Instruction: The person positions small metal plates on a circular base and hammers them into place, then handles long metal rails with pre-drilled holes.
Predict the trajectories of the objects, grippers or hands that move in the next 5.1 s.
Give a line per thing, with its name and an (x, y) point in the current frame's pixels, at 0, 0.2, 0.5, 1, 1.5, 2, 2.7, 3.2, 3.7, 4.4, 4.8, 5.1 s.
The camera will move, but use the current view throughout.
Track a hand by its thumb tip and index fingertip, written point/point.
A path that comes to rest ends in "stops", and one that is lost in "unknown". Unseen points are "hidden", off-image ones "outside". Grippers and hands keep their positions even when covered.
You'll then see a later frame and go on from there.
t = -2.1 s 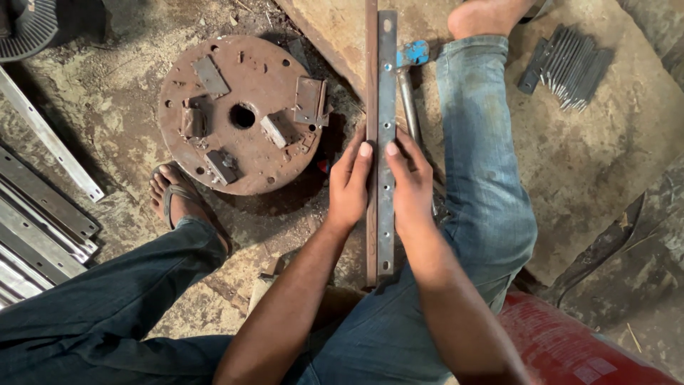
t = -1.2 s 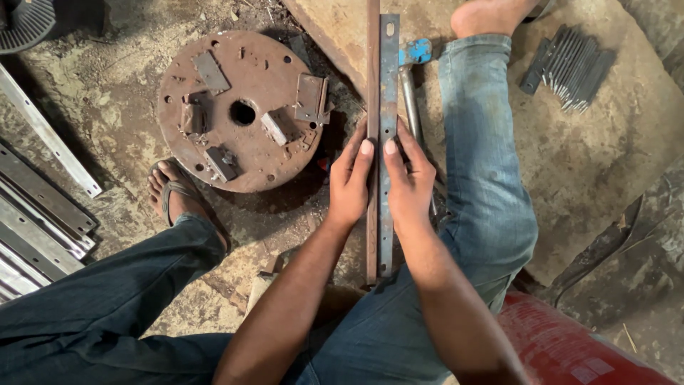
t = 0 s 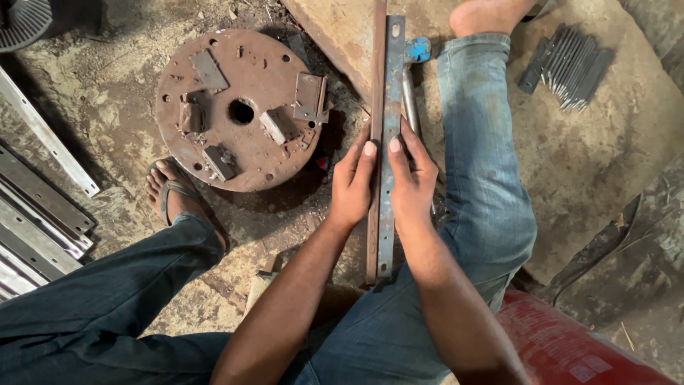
flat steel strip with holes: (391, 142) (391, 143) (388, 144) (396, 138) (399, 144) (388, 139) (383, 116) (396, 105) (395, 101) (394, 106) stops
long rusty metal bar: (376, 130) (377, 129) (374, 130) (353, 130) (366, 130) (374, 127) (365, 105) (377, 91) (376, 88) (376, 96) (378, 103) (377, 104)
left hand: (371, 148)/(369, 127) (370, 147)/(368, 126) (369, 147)/(367, 125) (347, 147)/(350, 128) (360, 143)/(360, 121) (367, 146)/(366, 124) (360, 127)/(357, 101) (370, 123)/(365, 90) (369, 124)/(365, 92) (370, 123)/(368, 95) stops
right hand: (393, 144)/(400, 121) (393, 144)/(400, 121) (391, 143)/(394, 124) (403, 151)/(394, 124) (401, 140)/(406, 121) (390, 138)/(394, 117) (385, 143)/(387, 117) (396, 142)/(406, 106) (394, 138)/(403, 104) (395, 140)/(403, 107) (400, 143)/(404, 110) (398, 143)/(404, 113)

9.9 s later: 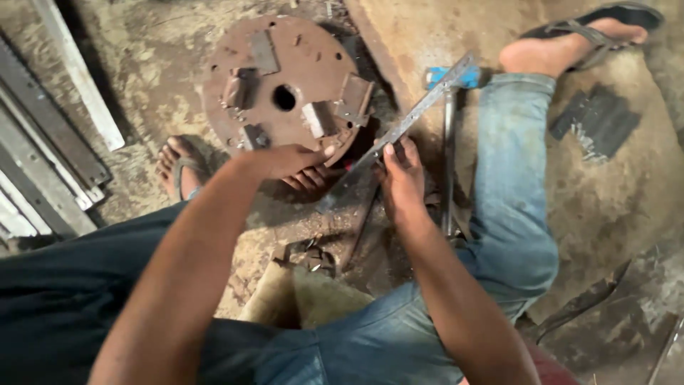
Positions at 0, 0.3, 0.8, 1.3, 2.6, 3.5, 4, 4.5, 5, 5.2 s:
flat steel strip with holes: (400, 128) (350, 126) (342, 140) (335, 135) (319, 145) (298, 131) (306, 147) (312, 140) (306, 136) (311, 129)
blue-headed hammer: (450, 128) (450, 128) (450, 128) (463, 130) (349, 176) (341, 168) (340, 162) (344, 158) (331, 154) (345, 149)
left hand: (327, 157)/(326, 174) (288, 186)/(284, 186) (271, 171)/(269, 171) (281, 169)/(267, 165) (267, 176)/(261, 173) (251, 169)/(243, 166) (257, 170)/(248, 166) (247, 161)/(251, 166) stops
right hand: (388, 149)/(392, 137) (343, 139)/(345, 124) (398, 156)/(403, 143) (453, 154)/(473, 149) (355, 198)/(369, 203) (353, 200)/(361, 201) (351, 196)/(363, 202) (351, 188)/(361, 198) (337, 182)/(350, 189) (349, 182)/(357, 182)

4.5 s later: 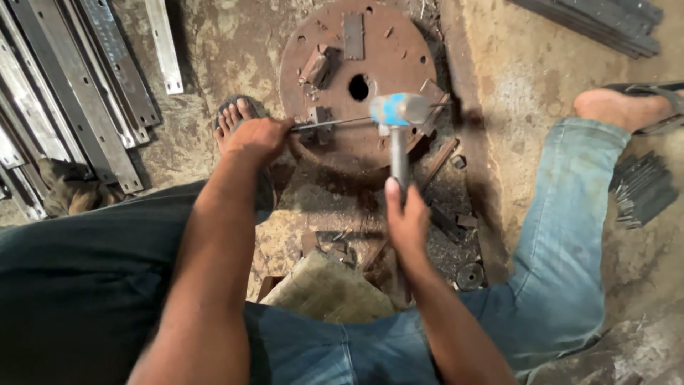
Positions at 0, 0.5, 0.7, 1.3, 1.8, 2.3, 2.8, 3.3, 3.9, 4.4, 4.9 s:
flat steel strip with holes: (361, 119) (356, 112) (363, 106) (370, 103) (358, 109) (349, 88) (348, 94) (355, 79) (398, 81) (441, 128) (561, 182)
blue-headed hammer: (399, 152) (386, 144) (406, 144) (367, 147) (383, 146) (379, 147) (390, 145) (439, 131) (534, 128) (562, 171) (562, 171)
left hand: (288, 122)/(290, 127) (288, 123)/(291, 123) (287, 125)/(291, 123) (292, 116)/(291, 119) (289, 125)/(287, 127) (278, 110)/(268, 113) (265, 101)/(222, 74) (284, 118)/(277, 118) (372, 130)/(360, 139) (428, 214)/(429, 209) (396, 208)/(378, 193)
right hand: (390, 182)/(395, 195) (378, 172)/(387, 182) (393, 178)/(399, 178) (366, 170)/(374, 176) (378, 174)/(387, 180) (371, 176)/(382, 178) (379, 173)/(389, 179) (420, 158)/(429, 170) (507, 153)/(528, 147) (454, 136)/(432, 127) (561, 223)/(526, 192)

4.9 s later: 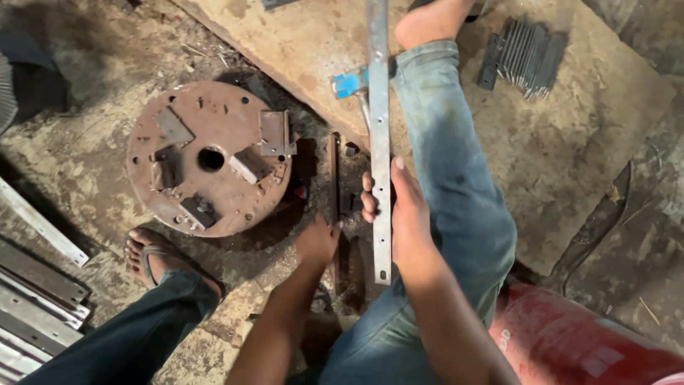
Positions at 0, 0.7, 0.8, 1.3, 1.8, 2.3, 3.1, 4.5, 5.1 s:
flat steel strip with holes: (381, 134) (383, 144) (378, 148) (365, 167) (358, 162) (357, 163) (360, 156) stops
long rusty metal bar: (335, 209) (335, 210) (336, 208) (332, 164) (336, 152) stops
left hand: (339, 225)/(320, 222) (336, 226)/(329, 215) (336, 219)/(328, 204) (329, 172)/(337, 177) (336, 169)/(336, 151) (337, 172)/(338, 153) stops
right hand: (397, 161)/(371, 155) (384, 159)/(384, 156) (378, 161)/(379, 155) (369, 168)/(367, 170) (361, 167)/(359, 173) (359, 167)/(356, 171) (361, 162)/(360, 165) stops

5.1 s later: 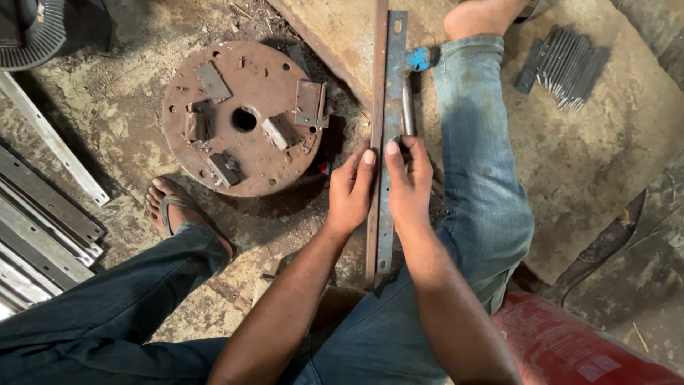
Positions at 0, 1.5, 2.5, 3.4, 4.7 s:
left hand: (370, 157)/(370, 138) (364, 152)/(366, 133) (365, 149)/(369, 129) (366, 150)/(371, 129) (360, 145)/(363, 133)
right hand: (390, 144)/(389, 147) (387, 151)/(397, 127) (387, 147)/(399, 122) (387, 149)/(398, 122) (392, 145)/(395, 128)

